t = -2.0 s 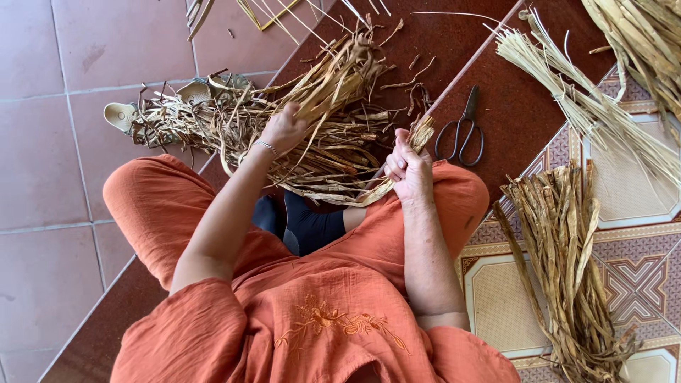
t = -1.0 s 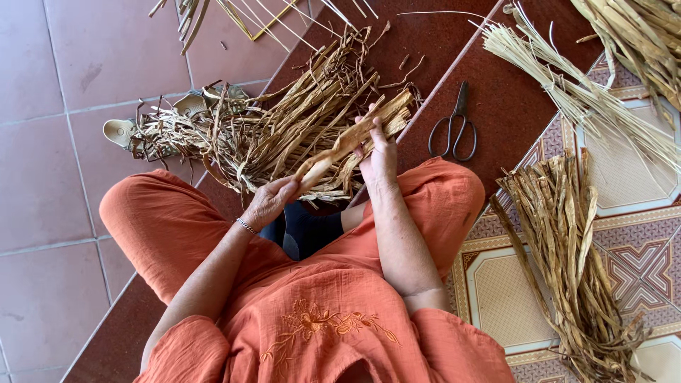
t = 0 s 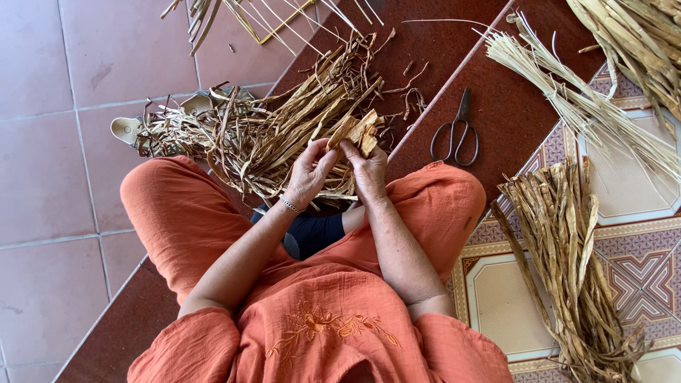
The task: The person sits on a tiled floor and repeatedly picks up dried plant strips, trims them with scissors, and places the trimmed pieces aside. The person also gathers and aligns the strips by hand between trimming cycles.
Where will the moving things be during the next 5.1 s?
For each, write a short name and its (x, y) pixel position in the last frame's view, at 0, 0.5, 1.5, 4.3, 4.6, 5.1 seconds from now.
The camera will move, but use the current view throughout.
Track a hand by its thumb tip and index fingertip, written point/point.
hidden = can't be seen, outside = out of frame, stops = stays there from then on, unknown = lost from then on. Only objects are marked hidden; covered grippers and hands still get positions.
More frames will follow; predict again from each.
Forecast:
bunch of dried plant strips: (351, 144) (344, 141) (382, 167) hidden (398, 172) (347, 164)
left hand: (337, 151)/(336, 138) (334, 146)/(334, 131) (285, 164)/(265, 142) (306, 134)/(303, 122) (308, 117)/(300, 111) (324, 155)/(316, 141)
right hand: (341, 134)/(341, 128) (328, 146)/(329, 135) (478, 129)/(454, 137) unknown

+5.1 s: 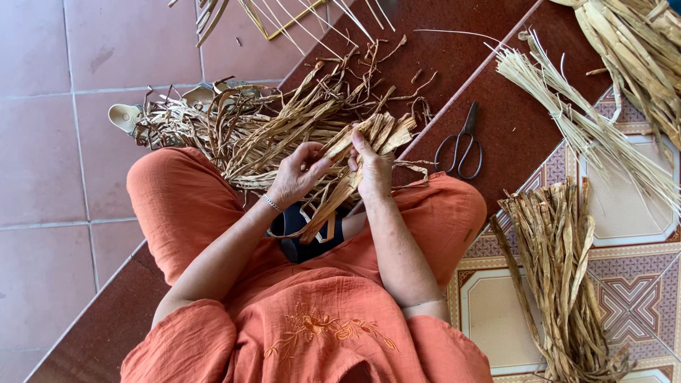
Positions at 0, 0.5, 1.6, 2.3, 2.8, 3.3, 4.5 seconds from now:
bunch of dried plant strips: (351, 173) (348, 176) (362, 171) (494, 220) (411, 192) (405, 185) (488, 312)
left hand: (329, 162)/(321, 147) (335, 153)/(331, 147) (275, 159)/(259, 151) (233, 162)/(233, 147) (343, 325)/(365, 333) (366, 332)/(394, 352) (352, 136)/(361, 126)
right hand: (355, 126)/(356, 129) (343, 135)/(348, 136) (412, 128)/(400, 132) outside (496, 145)/(486, 147) (478, 139)/(466, 138) outside

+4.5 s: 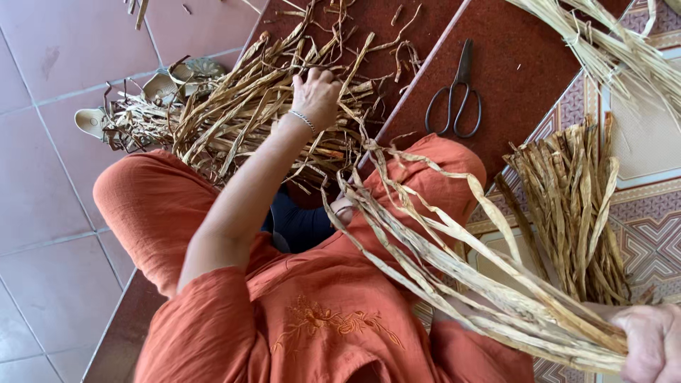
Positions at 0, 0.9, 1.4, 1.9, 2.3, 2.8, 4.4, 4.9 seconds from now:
bunch of dried plant strips: (495, 287) (470, 202) (352, 158) (326, 180) (328, 194) (320, 194) outside (27, 159)
left hand: (327, 106)/(337, 91) (272, 35)/(271, 37) (316, 139)/(323, 135) (330, 129)/(345, 129) (328, 151)/(349, 137) (346, 174)/(349, 151) unknown
right hand: outside (599, 155)/(579, 146) (383, 89)/(370, 73) (330, 119)/(337, 95) (327, 145)/(310, 127) (306, 162)/(325, 78) (202, 121)/(201, 108) (276, 138)/(267, 119)

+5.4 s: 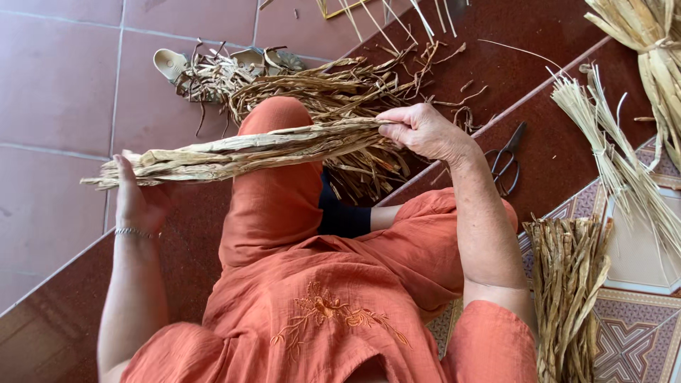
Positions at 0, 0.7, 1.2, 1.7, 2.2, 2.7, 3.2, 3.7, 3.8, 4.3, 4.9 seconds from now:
bunch of dried plant strips: (239, 152) (312, 136) (339, 91) (339, 64) (344, 38) (356, 64) (376, 65) (383, 68) (384, 69) (381, 83) (370, 87)
black metal scissors: (505, 160) (505, 160) (505, 159) (514, 147) (409, 135) (410, 123) (423, 126) (427, 133) (419, 133) (418, 131) (413, 134)
left hand: (132, 160)/(161, 161) (374, 136)/(371, 128) (356, 86)/(352, 103) (347, 74)/(342, 85) (350, 59)/(344, 67) (368, 77)/(361, 84) (389, 86)/(387, 86) (387, 78)/(392, 78) (388, 74)/(394, 78) (391, 88)/(395, 90) (396, 87)/(399, 92)
right hand: (379, 133)/(370, 123) (406, 130)/(401, 107) (489, 163)/(506, 158) (505, 151)/(526, 146) (434, 154)/(380, 122) (422, 132)/(386, 103) (421, 130)/(400, 115) (430, 142)/(401, 117) (425, 141)/(392, 121) (431, 131)/(388, 122) (412, 137)/(390, 123)

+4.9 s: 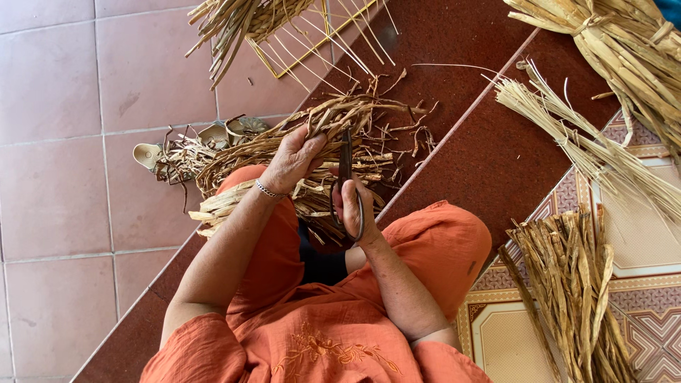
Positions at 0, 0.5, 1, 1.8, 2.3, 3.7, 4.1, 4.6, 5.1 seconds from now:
bunch of dried plant strips: (298, 144) (298, 143) (309, 148) (301, 147) (302, 148) (283, 142) (286, 161) (292, 170) (294, 171)
black metal scissors: (346, 179) (344, 180) (351, 183) (346, 180) (366, 180) (400, 183) (353, 190) (361, 198) (373, 189)
left hand: (323, 137)/(328, 140) (324, 141)/(328, 138) (326, 153)/(326, 157) (324, 146)/(329, 147) (319, 145)/(326, 149) (290, 143)/(305, 156) (296, 160)/(304, 172) (305, 175)/(306, 186) (305, 176)/(307, 188)
right hand: (349, 180)/(330, 170) (351, 182)/(329, 165) (373, 171)/(328, 171) (328, 190)/(354, 152) (360, 182)/(354, 162) (424, 182)/(376, 168) (379, 185)/(330, 184) (384, 184)/(334, 194) (388, 189)/(353, 188)

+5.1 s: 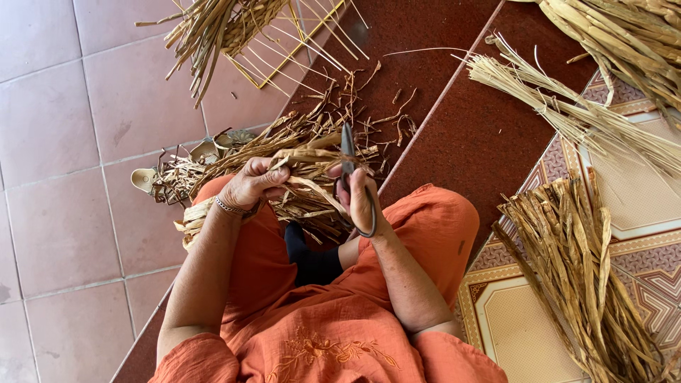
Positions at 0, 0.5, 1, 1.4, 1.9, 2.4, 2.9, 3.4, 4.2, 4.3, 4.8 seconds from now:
black metal scissors: (351, 176) (345, 178) (353, 178) (358, 175) (355, 176) (356, 172) (354, 177) (352, 178) (358, 175) (360, 175) (368, 173)
left hand: (283, 171)/(287, 183) (277, 154)/(286, 167) (300, 174)/(306, 181) (301, 170)/(308, 177) (298, 165)/(305, 174) (298, 166)/(307, 172) (291, 156)/(299, 168) (291, 157)/(301, 168) (297, 167)/(304, 178) stops
right hand: (364, 172)/(333, 178) (330, 185)/(335, 158) (338, 175)/(353, 145) (346, 172)/(345, 161) (355, 173)/(336, 152) (346, 176)/(341, 152) (354, 177)/(343, 155) (351, 178)/(334, 160) (351, 174)/(350, 148) (354, 173)/(349, 147) (370, 172)/(353, 159)

